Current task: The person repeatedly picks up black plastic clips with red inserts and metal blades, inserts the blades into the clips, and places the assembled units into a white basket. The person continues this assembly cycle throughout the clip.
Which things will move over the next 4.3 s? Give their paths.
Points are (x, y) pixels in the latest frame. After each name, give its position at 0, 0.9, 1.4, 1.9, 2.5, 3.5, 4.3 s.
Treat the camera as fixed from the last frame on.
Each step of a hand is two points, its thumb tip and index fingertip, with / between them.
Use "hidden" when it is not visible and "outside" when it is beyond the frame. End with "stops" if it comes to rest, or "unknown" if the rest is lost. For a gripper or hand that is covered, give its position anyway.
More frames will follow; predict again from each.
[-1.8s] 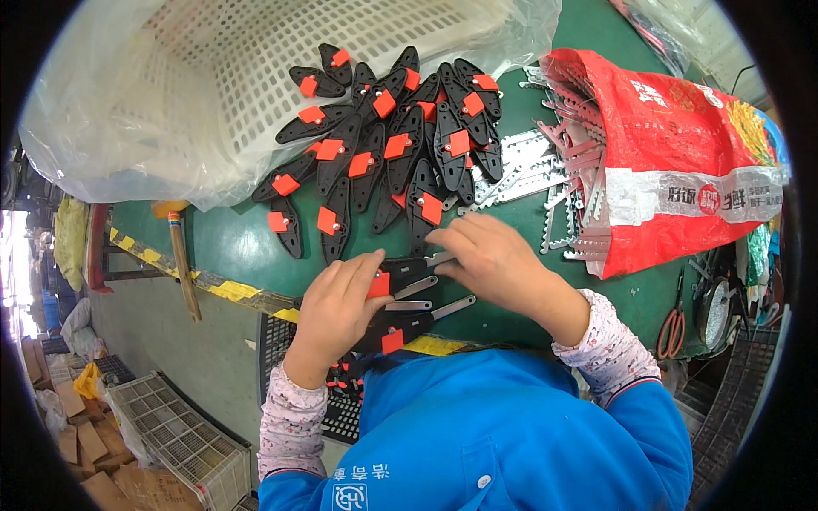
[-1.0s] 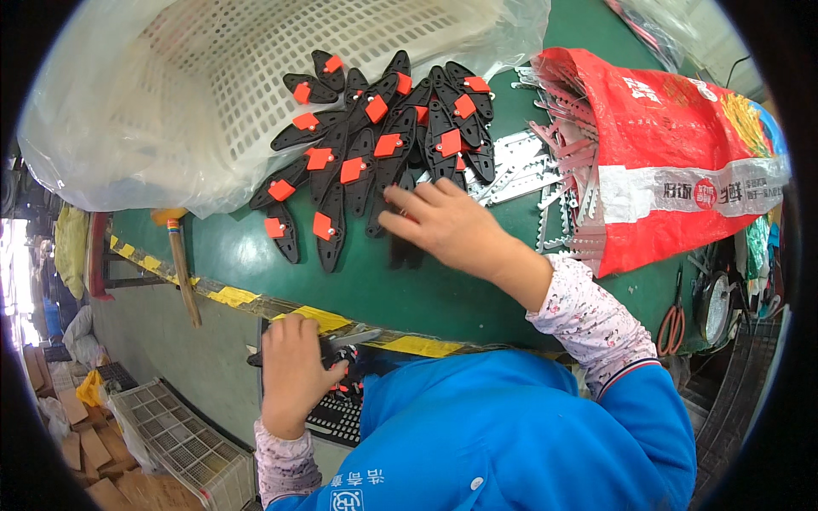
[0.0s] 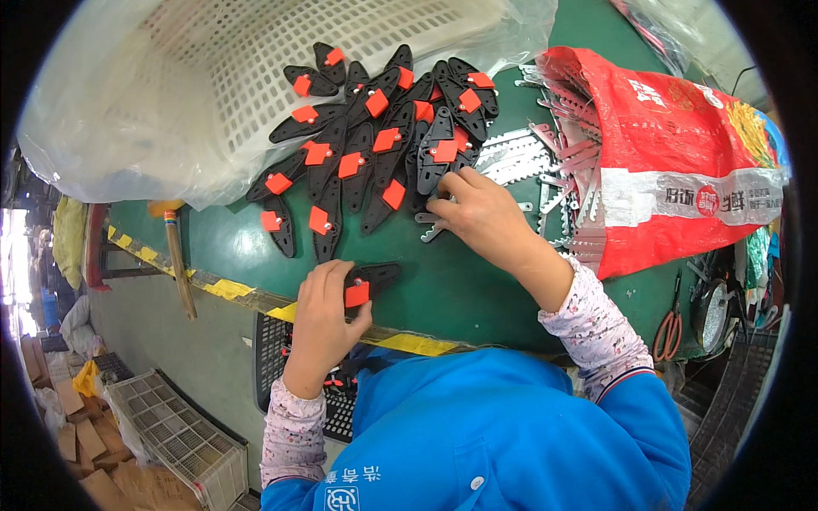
black clip with red insert: (359, 287) (364, 298) (377, 292) (378, 308) (386, 318) (377, 325) (377, 325)
black clip with red insert: (438, 151) (438, 151) (438, 151) (421, 169) hidden (349, 280) (369, 295)
notched metal blade: (444, 224) (452, 228) (440, 248) (437, 274) (434, 303) stops
notched metal blade: hidden hidden hidden hidden (437, 227) (408, 251) (419, 274)
left hand: (365, 303)/(351, 264) (382, 312)/(361, 268) (402, 308)/(374, 263) (405, 316)/(375, 284) (404, 324)/(384, 295) (368, 296)/(345, 248) (390, 309)/(375, 269)
right hand: (443, 224)/(438, 206) (474, 203)/(459, 190) (437, 242)/(415, 238) (444, 194)/(420, 167) (440, 225)/(418, 203) (418, 254)/(415, 241) (414, 285)/(405, 260)

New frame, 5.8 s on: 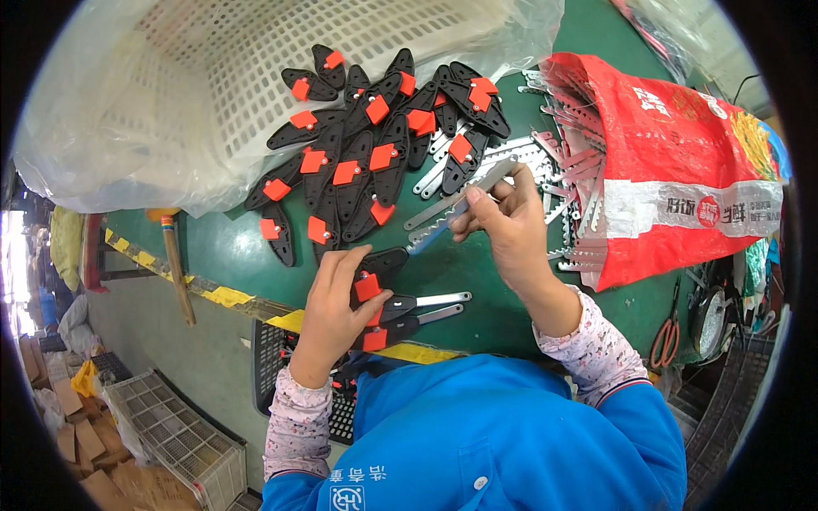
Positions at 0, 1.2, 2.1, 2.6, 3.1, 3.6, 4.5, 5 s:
black clip with red insert: (369, 281) (381, 305) (369, 296) (369, 296) hidden hidden hidden hidden
black clip with red insert: (461, 153) (442, 168) (348, 266) (371, 273) hidden hidden hidden hidden
black clip with red insert: (387, 158) (387, 158) (387, 158) (387, 158) (387, 157) (355, 249) (361, 298) (369, 295)
notched metal blade: (447, 224) (428, 294) (424, 288) (424, 288) hidden hidden hidden hidden
notched metal blade: hidden (445, 225) (424, 234) (435, 246) (444, 287) hidden hidden hidden
notched metal blade: (458, 197) (443, 204) (443, 204) (443, 204) (443, 204) (443, 204) (457, 217) (439, 245)
left hand: (385, 294)/(367, 247) (390, 309)/(383, 266) (369, 283)/(336, 234) (386, 293)/(364, 247) (416, 333)/(405, 279) (340, 314)/(328, 284) (381, 312)/(359, 265) (386, 310)/(368, 264)
right hand: (470, 186)/(483, 172) (456, 197)/(432, 173) (437, 231)/(439, 223) (431, 263)/(436, 239) (412, 202)/(390, 175) (388, 263)/(369, 241) (466, 203)/(454, 184) (427, 248)/(403, 251)

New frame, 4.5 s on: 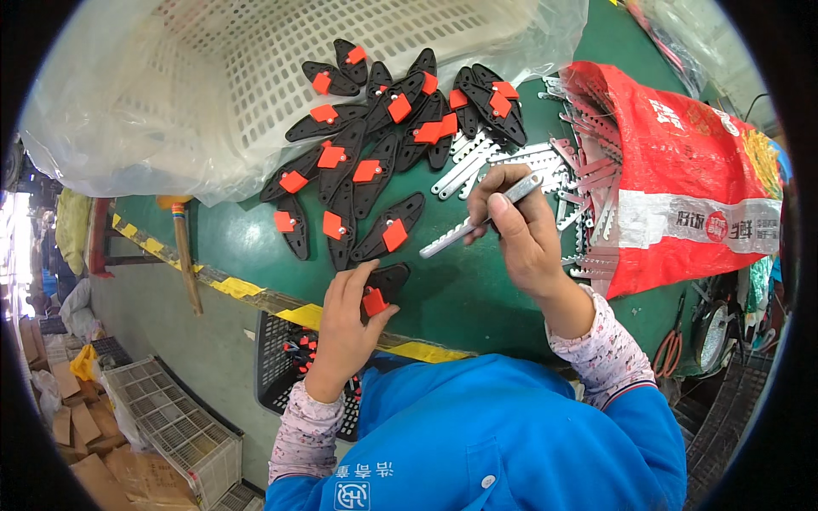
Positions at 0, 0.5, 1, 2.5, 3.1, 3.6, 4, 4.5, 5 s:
black clip with red insert: (376, 295) (384, 292) (392, 308) (400, 330) stops
black clip with red insert: (390, 231) (390, 231) (390, 231) (421, 280) (394, 307) stops
black clip with red insert: (339, 226) (339, 226) (339, 226) (339, 226) (339, 226) (371, 240) (384, 256) (400, 266) (393, 280)
notched metal blade: (478, 218) (457, 245) (447, 272) (462, 308) stops
notched metal blade: hidden hidden hidden (472, 259) (462, 295) stops
notched metal blade: hidden hidden hidden (516, 199) (500, 208) (498, 215) (498, 223) (486, 240) (460, 268)
left hand: (393, 309)/(373, 261) (399, 307)/(384, 261) (413, 321)/(395, 281) (416, 304)/(417, 252) (403, 317)/(400, 283) (374, 244)/(344, 219) (384, 277)/(388, 232) (407, 290)/(404, 236) (399, 298)/(401, 256)
right hand: (487, 205)/(475, 186) (446, 248)/(420, 250) (463, 267)/(452, 229) (473, 273)/(470, 253) (506, 207)/(505, 198) (492, 216)/(485, 208) (522, 210)/(505, 209) (481, 240)/(463, 236) (482, 245)/(480, 229)

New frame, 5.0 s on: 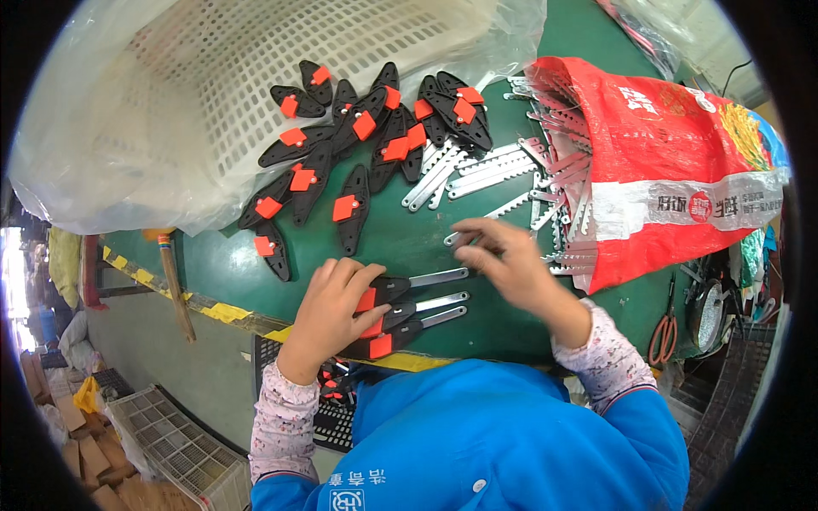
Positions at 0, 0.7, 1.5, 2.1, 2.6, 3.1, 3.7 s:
black clip with red insert: (350, 208) (369, 247) (376, 261) (361, 272) stops
black clip with red insert: (390, 151) (390, 151) (390, 151) (370, 176) (357, 242) (355, 250) (356, 253)
notched metal blade: (437, 277) (405, 267) stops
notched metal blade: (492, 216) (497, 207) (453, 234) (425, 281) stops
notched metal blade: hidden hidden hidden (492, 176) (482, 186) (478, 180) (454, 197)
left hand: (381, 312)/(379, 270) (360, 264)/(353, 244) (386, 281)/(377, 232) (352, 254)/(336, 203) (369, 263)/(348, 208) (364, 270)/(357, 216) (366, 274)/(355, 220)
right hand: (457, 253)/(454, 236) (506, 199)/(491, 199) (453, 220)/(418, 216) (373, 201)/(363, 183) (480, 192)/(478, 185) (465, 202)/(460, 184) (499, 164)/(485, 157)

